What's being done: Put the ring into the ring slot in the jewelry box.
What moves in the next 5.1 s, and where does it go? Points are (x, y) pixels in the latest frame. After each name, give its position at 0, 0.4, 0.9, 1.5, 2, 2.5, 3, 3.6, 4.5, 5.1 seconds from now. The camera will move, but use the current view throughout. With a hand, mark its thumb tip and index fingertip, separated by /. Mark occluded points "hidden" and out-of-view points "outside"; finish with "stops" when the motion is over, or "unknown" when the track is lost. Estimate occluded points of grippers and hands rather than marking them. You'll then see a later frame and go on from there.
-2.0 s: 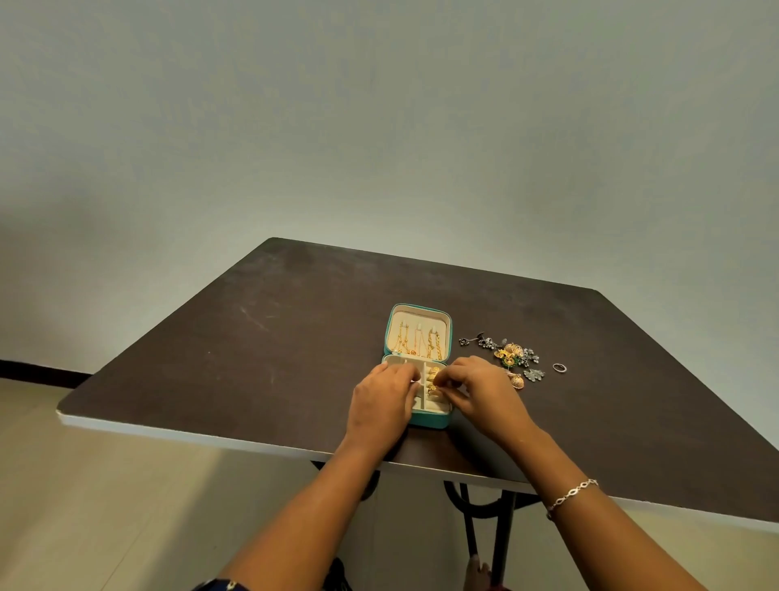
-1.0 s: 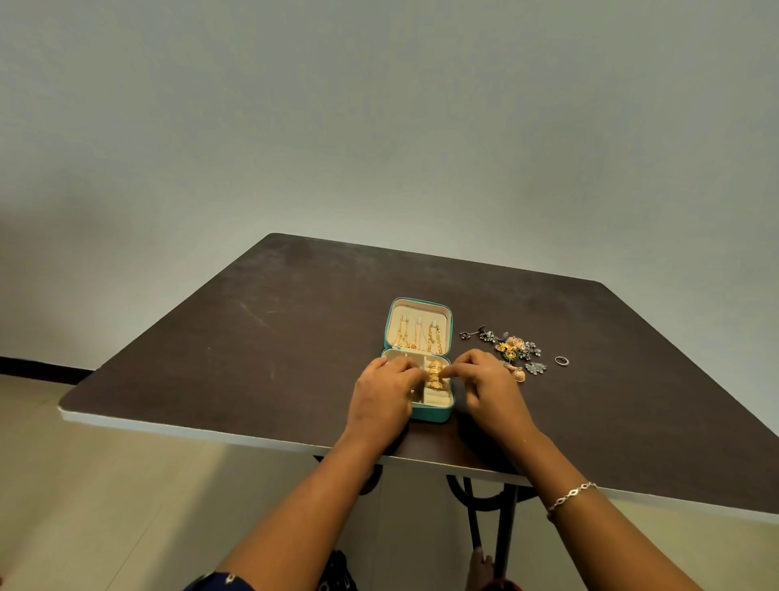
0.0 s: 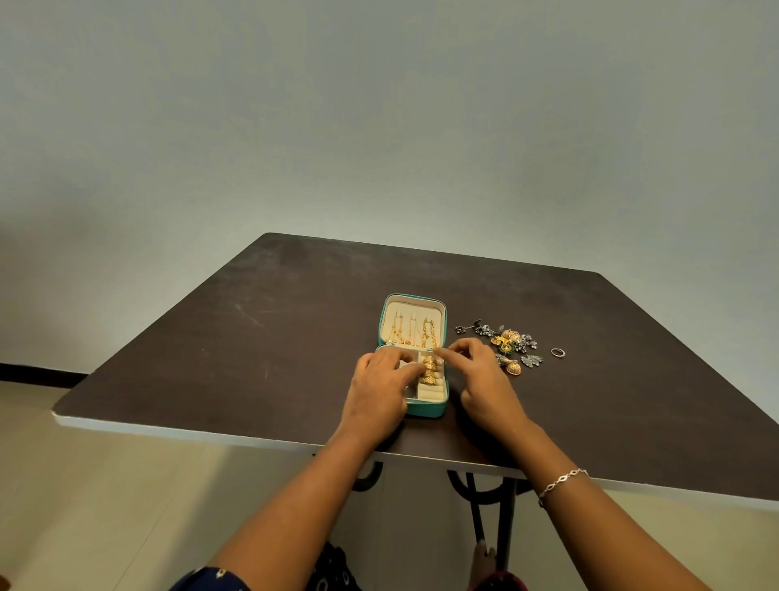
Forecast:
silver ring: (557, 352) (557, 352) (557, 352) (557, 352) (557, 352) (557, 352) (556, 350) (539, 349) (478, 370) (433, 387)
right hand: (464, 374)/(436, 341) (482, 364)/(466, 345) (524, 336)/(514, 329) (536, 331)/(524, 311) (563, 354)/(540, 334) (593, 376)/(583, 346) (557, 348)/(557, 346) (537, 351)/(541, 350) (437, 375)/(427, 376) (452, 381)/(435, 380)

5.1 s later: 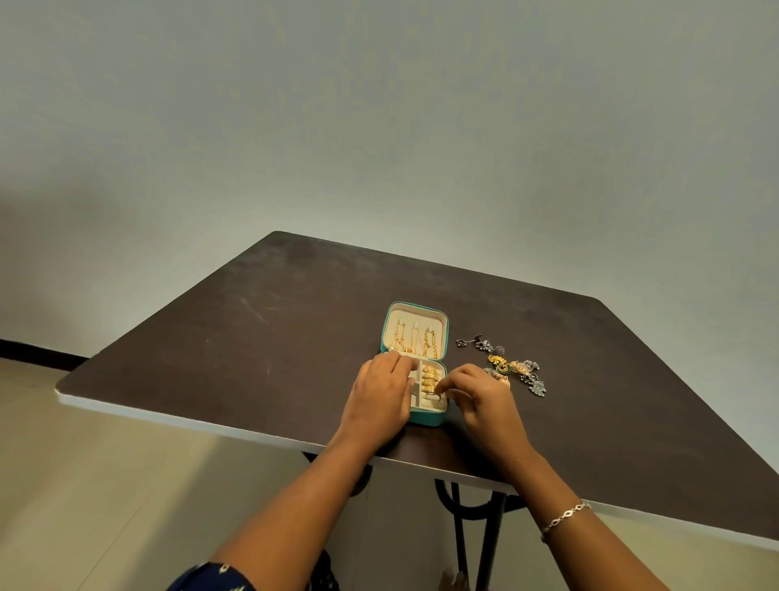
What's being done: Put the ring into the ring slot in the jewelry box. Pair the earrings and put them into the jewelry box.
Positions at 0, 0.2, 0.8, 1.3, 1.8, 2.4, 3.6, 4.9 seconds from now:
crystal dangle earring: (484, 345) (484, 345) (484, 345) (484, 345) (484, 345) (486, 346) (545, 337) (690, 409)
left hand: (414, 374)/(419, 358) (415, 374)/(419, 358) (414, 371)/(419, 361) (419, 371)/(413, 367) (401, 374)/(412, 362) (410, 367)/(412, 362) (413, 369)/(412, 364) (527, 367)/(526, 352)
right hand: (454, 393)/(437, 390) (459, 403)/(435, 394) (499, 403)/(485, 387) (546, 377)/(540, 366) (554, 378)/(535, 349) (507, 355)/(491, 349) (560, 326)/(559, 317) (713, 388)/(691, 369)

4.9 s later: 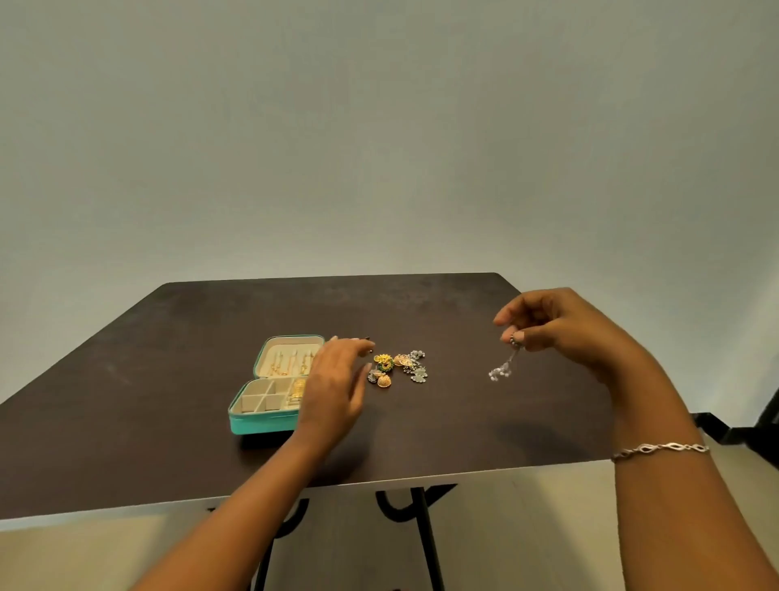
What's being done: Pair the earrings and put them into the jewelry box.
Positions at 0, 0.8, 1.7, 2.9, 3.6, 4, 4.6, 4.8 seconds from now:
crystal dangle earring: (505, 362) (534, 360) (524, 364) (521, 368) (517, 370) (505, 371) (489, 358) (495, 356)
crystal dangle earring: (417, 356) (417, 356) (420, 328) (411, 354) (415, 349) (403, 329) (386, 344) (386, 340)
left hand: (367, 362)/(371, 347) (412, 353)/(407, 353) (416, 305)/(416, 309) (395, 347)/(401, 348) (407, 338)/(409, 340) (398, 316)/(402, 315) (401, 326)/(404, 327) (386, 321)/(401, 328)
right hand: (517, 337)/(495, 325) (547, 332)/(525, 315) (537, 338)/(516, 323) (532, 340)/(515, 325) (523, 344)/(503, 329) (507, 342)/(489, 328) (494, 329)/(480, 312) (495, 328)/(479, 311)

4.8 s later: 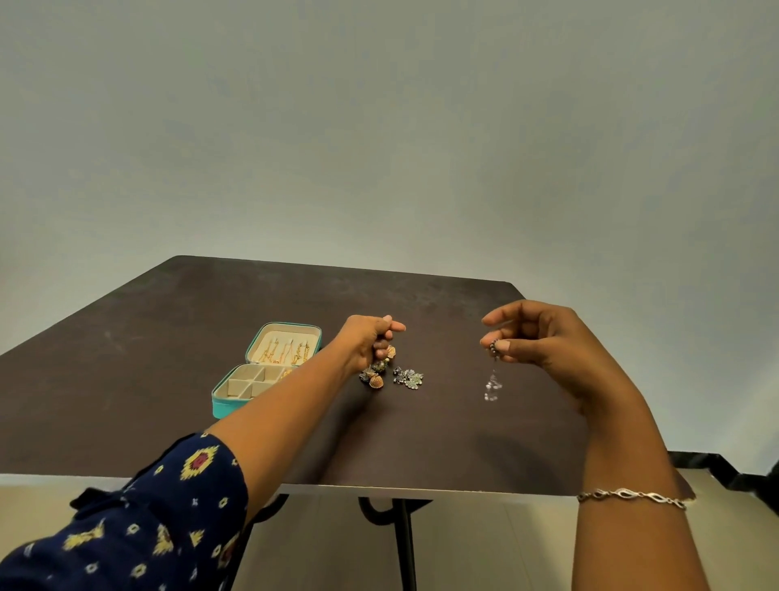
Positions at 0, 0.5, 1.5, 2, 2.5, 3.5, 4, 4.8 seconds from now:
crystal dangle earring: (493, 375) (478, 373) (482, 376) (451, 384) (412, 384) (315, 357) (254, 359) (225, 352)
crystal dangle earring: (385, 341) (377, 338) (384, 336) (337, 336) (305, 341) (240, 352) (212, 348) (213, 350)
left hand: (387, 322)/(402, 331) (376, 333)/(388, 325) (372, 325)/(384, 317) (344, 316)/(343, 316) (314, 317)/(312, 316) (241, 317)/(258, 316) (218, 312)/(221, 313) (215, 323)/(223, 315)
right hand: (498, 345)/(482, 326) (495, 344)/(481, 323) (488, 345)/(472, 327) (465, 350)/(446, 331) (430, 352)/(412, 336) (339, 330)/(322, 311) (285, 322)/(272, 310) (252, 324)/(236, 315)

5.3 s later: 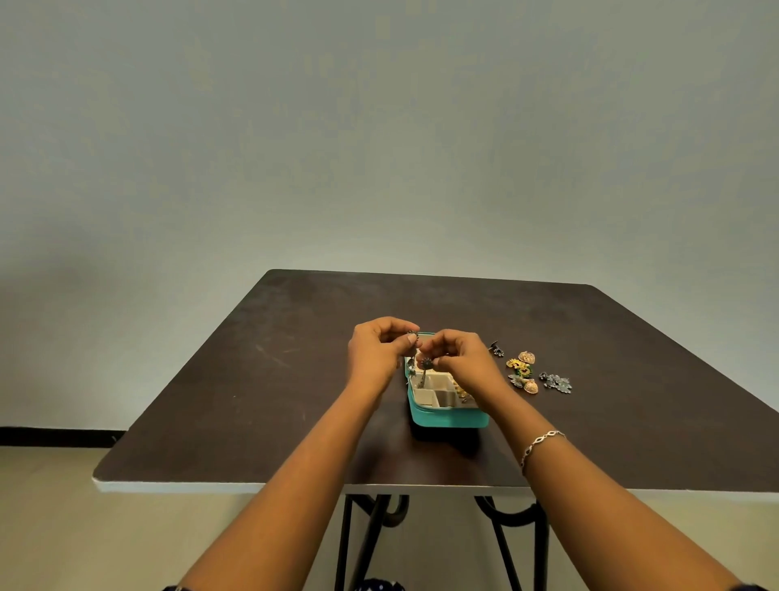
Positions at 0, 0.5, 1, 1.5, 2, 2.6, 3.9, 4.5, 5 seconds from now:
crystal dangle earring: (425, 375) (424, 384) (422, 394) stops
crystal dangle earring: (410, 363) (411, 367) (411, 370) (419, 376) (422, 389) hidden (422, 394) stops
ornate silver earring: (561, 384) (561, 384) (561, 384) (561, 384) (561, 384) (561, 384) (561, 384) (565, 381) (581, 374)
left hand: (412, 335)/(419, 328) (414, 339)/(419, 332) (411, 341)/(417, 336) (411, 350)/(419, 343) (419, 372)/(426, 369) (440, 378)/(442, 364) (556, 376)/(555, 374) (547, 374)/(552, 372) (536, 373)/(546, 370)
right hand: (440, 366)/(421, 353) (441, 380)/(414, 374) (442, 385)/(438, 374) (432, 412)/(453, 373) (433, 410)/(453, 375) (439, 405)/(456, 372) (570, 378)/(567, 371) (570, 371)/(571, 376) (583, 366)/(586, 369)

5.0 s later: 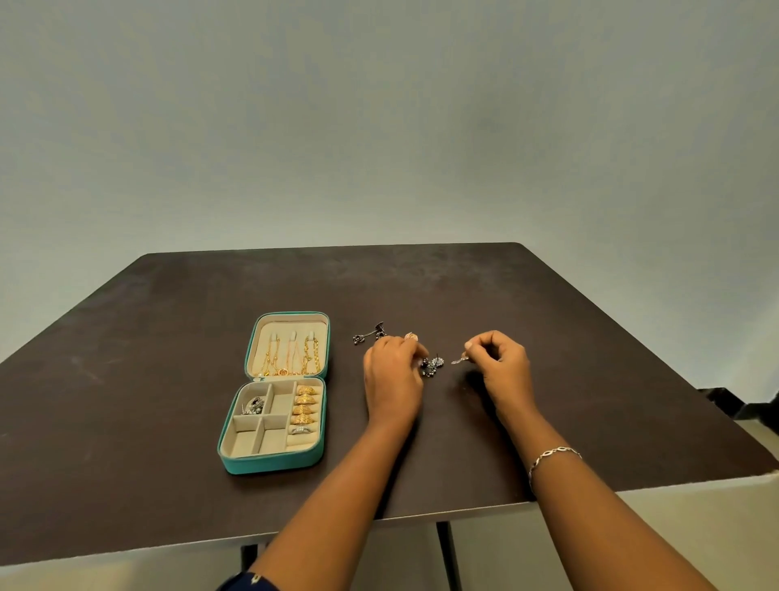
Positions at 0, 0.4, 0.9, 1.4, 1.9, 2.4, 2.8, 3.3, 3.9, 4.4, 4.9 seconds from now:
ornate silver earring: (461, 358) (465, 359) (463, 351) (458, 355) (459, 355) (449, 356) (451, 356) (452, 400) (435, 412) (376, 429) (238, 436)
ornate silver earring: (391, 371) (391, 371) (393, 371) (394, 371) (391, 371) (390, 374) (388, 376) (397, 411) (393, 442) (262, 419) (184, 421)
peach and gold earring: (405, 377) (405, 377) (405, 377) (405, 363) (421, 383) stops
left hand: (413, 361)/(424, 356) (360, 362)/(377, 343) (396, 350)/(392, 351) (385, 341)/(388, 348) (372, 370)/(387, 357) (382, 375)/(397, 360) (389, 378)/(394, 362) (394, 409)/(400, 386) (389, 447)/(398, 429) (260, 417)/(268, 395) (180, 417)/(187, 398)
right hand: (467, 347)/(466, 352) (468, 344)/(466, 350) (461, 360)/(463, 344) (460, 353)/(460, 343) (461, 351)/(457, 342) (456, 352)/(450, 347) (468, 365)/(450, 347) (462, 391)/(453, 381) (442, 403)/(430, 393) (387, 409)/(370, 404) (252, 421)/(238, 416)

